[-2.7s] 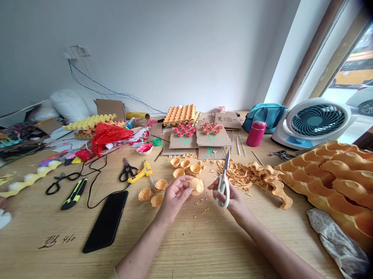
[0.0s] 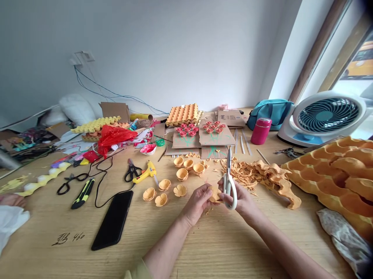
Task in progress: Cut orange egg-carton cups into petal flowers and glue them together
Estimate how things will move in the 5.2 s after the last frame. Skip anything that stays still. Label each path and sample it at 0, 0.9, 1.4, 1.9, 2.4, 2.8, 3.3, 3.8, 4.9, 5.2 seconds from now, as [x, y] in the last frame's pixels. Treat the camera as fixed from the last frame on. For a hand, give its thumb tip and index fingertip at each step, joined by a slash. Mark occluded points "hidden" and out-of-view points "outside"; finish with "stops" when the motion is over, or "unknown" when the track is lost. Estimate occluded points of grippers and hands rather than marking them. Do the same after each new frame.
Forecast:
white-handled scissors: [228, 183] [215, 193] [214, 193] [215, 193] [215, 195] [215, 195] [216, 196] [216, 198] [226, 183] [225, 183]
orange egg-carton cup: [214, 196] [202, 186] [200, 183] [202, 185] [204, 186] [203, 185] [200, 182] [198, 183] [211, 195] [209, 195]
left hand: [212, 190]/[216, 193] [203, 182]/[201, 182] [204, 183]/[203, 183] [207, 186]/[208, 185] [208, 187]/[210, 186] [207, 187]/[209, 186] [206, 187]/[207, 185] [206, 187]/[207, 190] [212, 195]/[211, 187] [213, 194]/[210, 190]
right hand: [218, 196]/[220, 186] [218, 200]/[221, 201] [217, 199]/[220, 200] [218, 200]/[218, 198] [218, 202]/[220, 200] [218, 202]/[223, 203] [218, 202]/[224, 205] [217, 205]/[221, 205] [219, 193]/[221, 189] [217, 194]/[218, 188]

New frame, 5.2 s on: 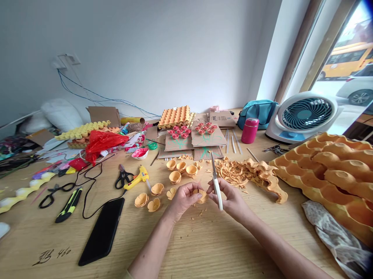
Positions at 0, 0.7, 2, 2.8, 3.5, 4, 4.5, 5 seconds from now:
white-handled scissors: [216, 184] [216, 185] [210, 196] [210, 197] [210, 198] [214, 195] [218, 181] [220, 180]
orange egg-carton cup: [201, 196] [198, 192] [190, 187] [190, 187] [190, 187] [197, 189] [203, 198] [205, 194]
left hand: [205, 195]/[203, 192] [203, 193]/[195, 195] [199, 191]/[198, 186] [200, 191]/[199, 186] [200, 192]/[198, 187] [198, 191]/[197, 180] [208, 201]/[207, 188] [211, 208]/[209, 184]
right hand: [208, 195]/[210, 189] [212, 191]/[215, 195] [211, 202]/[211, 196] [210, 203]/[211, 199] [211, 204]/[215, 203] [208, 200]/[218, 207] [213, 192]/[213, 190] [210, 194]/[213, 186]

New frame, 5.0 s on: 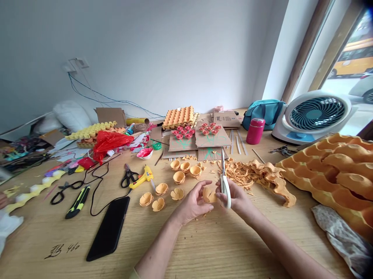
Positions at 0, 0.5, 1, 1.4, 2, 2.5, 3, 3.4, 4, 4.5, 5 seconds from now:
white-handled scissors: [224, 181] [224, 183] [213, 197] [212, 198] [212, 199] [212, 198] [212, 198] [213, 199] [213, 199] [226, 182] [220, 185]
orange egg-carton cup: [209, 195] [207, 189] [197, 181] [195, 182] [196, 185] [196, 185] [196, 184] [194, 182] [193, 179] [205, 186] [207, 195]
left hand: [216, 209]/[213, 185] [213, 199]/[209, 181] [201, 187]/[194, 173] [202, 187]/[194, 173] [205, 189]/[196, 178] [205, 188]/[197, 178] [204, 188]/[196, 176] [201, 186]/[194, 174] [198, 184]/[191, 172] [212, 193]/[203, 176] [206, 192]/[205, 183]
right hand: [215, 195]/[217, 187] [212, 195]/[216, 189] [209, 203]/[214, 206] [207, 205]/[210, 207] [208, 206]/[210, 209] [208, 207]/[210, 208] [210, 205]/[210, 207] [211, 204]/[214, 209] [211, 205]/[216, 210] [214, 195]/[217, 187] [212, 200]/[215, 194]

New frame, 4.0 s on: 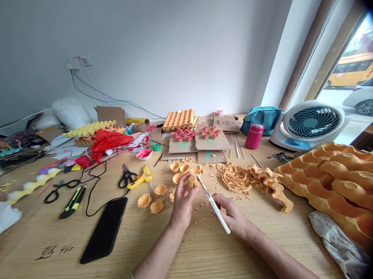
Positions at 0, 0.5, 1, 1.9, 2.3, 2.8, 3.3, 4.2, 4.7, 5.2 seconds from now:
white-handled scissors: [212, 202] [225, 185] [220, 188] [221, 195] [214, 198] [213, 198] stops
orange egg-carton cup: [193, 181] [205, 189] [207, 198] [201, 189] [197, 188] [197, 188] [201, 191] [202, 191] [200, 189] [196, 189]
left hand: [198, 187]/[192, 174] [212, 195]/[203, 179] [206, 195]/[205, 186] [202, 188]/[199, 189] [199, 186]/[197, 183] [200, 187]/[198, 185] [203, 190]/[203, 187] [204, 191]/[207, 189] [203, 191]/[205, 189] [201, 192]/[202, 191]
right hand: [210, 208]/[215, 214] [214, 198]/[217, 190] [212, 203]/[214, 197] [214, 197]/[219, 205] [215, 201]/[221, 206] [215, 203]/[219, 205] [215, 203]/[216, 202] [215, 207]/[217, 205] [214, 208]/[220, 209] [215, 205]/[222, 209]

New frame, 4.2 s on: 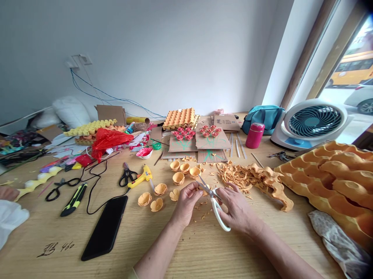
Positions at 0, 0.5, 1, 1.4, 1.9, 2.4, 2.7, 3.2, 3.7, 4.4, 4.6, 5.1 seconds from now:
white-handled scissors: [213, 200] [214, 201] [214, 200] [214, 200] [215, 203] [214, 202] [214, 202] [214, 202] [224, 186] [219, 192] [216, 195] [227, 184]
orange egg-carton cup: [202, 190] [200, 188] [196, 188] [200, 190] [198, 190] [196, 190] [196, 190] [196, 190] [205, 198] [208, 205] [207, 204] [210, 193]
left hand: [204, 190]/[207, 188] [203, 190]/[205, 188] [201, 191]/[202, 190] [202, 191]/[203, 191] [202, 192]/[204, 193] [203, 192]/[203, 194] [203, 192]/[203, 194] [201, 193]/[202, 192] [207, 199]/[207, 194] [213, 201]/[212, 199] [214, 200]/[214, 196] [215, 201]/[211, 186]
right hand: [215, 205]/[216, 204] [214, 207]/[220, 208] [215, 204]/[221, 208] [215, 206]/[220, 210] [214, 208]/[218, 208] [216, 210]/[218, 207] [215, 210]/[219, 207] [215, 209]/[222, 210] [216, 197]/[219, 194] [215, 203]/[215, 200] [214, 204]/[215, 203] [217, 195]/[218, 189]

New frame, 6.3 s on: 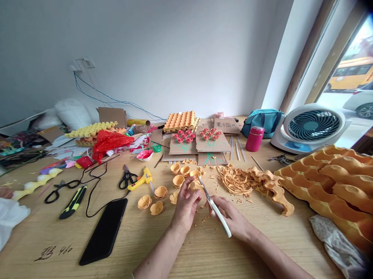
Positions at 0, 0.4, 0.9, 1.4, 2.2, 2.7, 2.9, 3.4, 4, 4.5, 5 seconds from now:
white-handled scissors: [213, 205] [212, 205] [212, 204] [212, 204] [213, 204] [213, 206] [212, 205] [212, 204] [229, 187] [224, 189] [214, 201]
orange egg-carton cup: [196, 187] [197, 188] [198, 190] [198, 190] [195, 187] [194, 184] [194, 183] [194, 184] [208, 193] [210, 203] [198, 190]
left hand: [200, 191]/[194, 179] [203, 192]/[195, 181] [203, 193]/[196, 182] [203, 193]/[196, 183] [200, 191]/[193, 181] [199, 189]/[193, 179] [198, 189]/[193, 178] [199, 188]/[193, 177] [215, 202]/[209, 186] [215, 202]/[211, 193] [199, 189]/[198, 188]
right hand: [208, 211]/[210, 215] [208, 211]/[210, 215] [209, 211]/[211, 216] [209, 209]/[211, 215] [210, 209]/[215, 216] [209, 210]/[215, 217] [209, 210]/[216, 217] [209, 210]/[218, 216] [216, 196]/[220, 192] [215, 200]/[221, 197] [217, 205]/[221, 207]

